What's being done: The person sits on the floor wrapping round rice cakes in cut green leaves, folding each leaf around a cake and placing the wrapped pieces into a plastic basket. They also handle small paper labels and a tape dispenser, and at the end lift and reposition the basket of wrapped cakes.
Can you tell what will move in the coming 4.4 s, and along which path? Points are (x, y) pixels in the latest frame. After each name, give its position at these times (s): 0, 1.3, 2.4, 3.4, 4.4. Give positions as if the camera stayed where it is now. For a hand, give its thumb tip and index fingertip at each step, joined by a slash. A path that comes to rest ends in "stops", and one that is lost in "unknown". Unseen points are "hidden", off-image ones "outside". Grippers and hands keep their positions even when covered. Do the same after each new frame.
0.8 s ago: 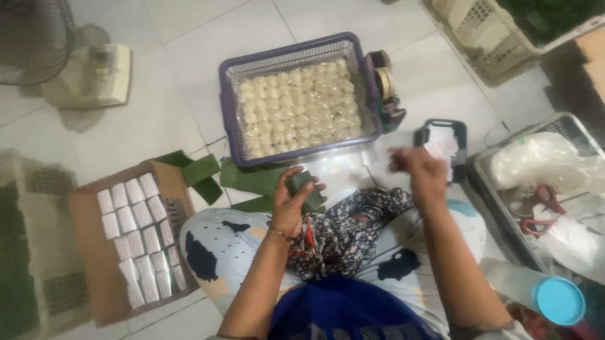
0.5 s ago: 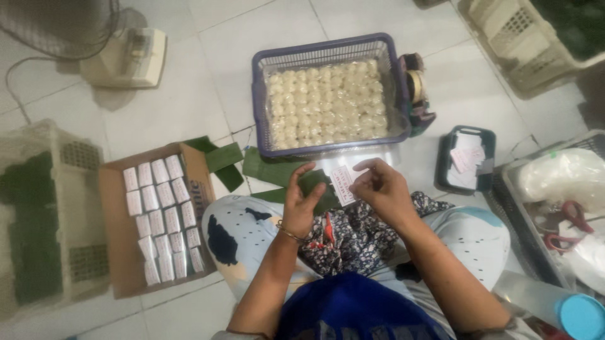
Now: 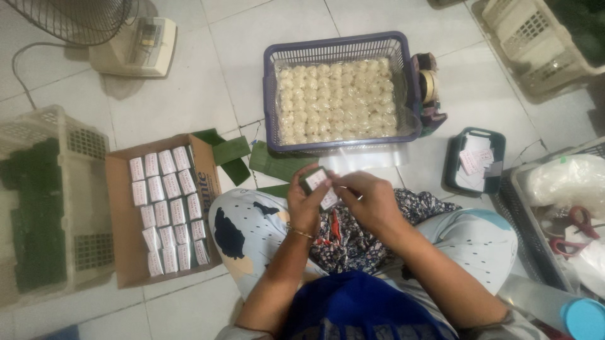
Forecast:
green leaf-wrapped packet: (317, 186) (361, 180) (360, 173) (152, 211) hidden
small white printed paper label: (321, 187) hidden hidden (151, 209) hidden
left hand: (328, 182)/(315, 165) (347, 170)/(349, 172) (357, 187)/(352, 179) (164, 207)/(148, 211) (188, 180)/(155, 180)
right hand: (340, 192)/(335, 179) (444, 121)/(440, 122) (367, 180)/(375, 178) (310, 186)/(308, 162) (318, 216)/(316, 203)

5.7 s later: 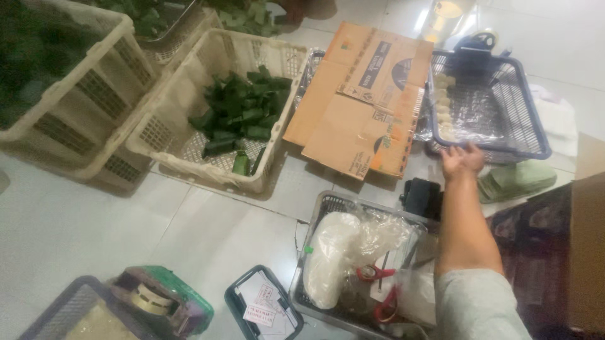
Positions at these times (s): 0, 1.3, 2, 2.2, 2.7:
purple basket with a few rice cakes: (484, 104) (518, 36) outside outside outside
right hand: (471, 135)/(462, 136) (521, 120)/(532, 108) (231, 314)/(217, 302) outside outside

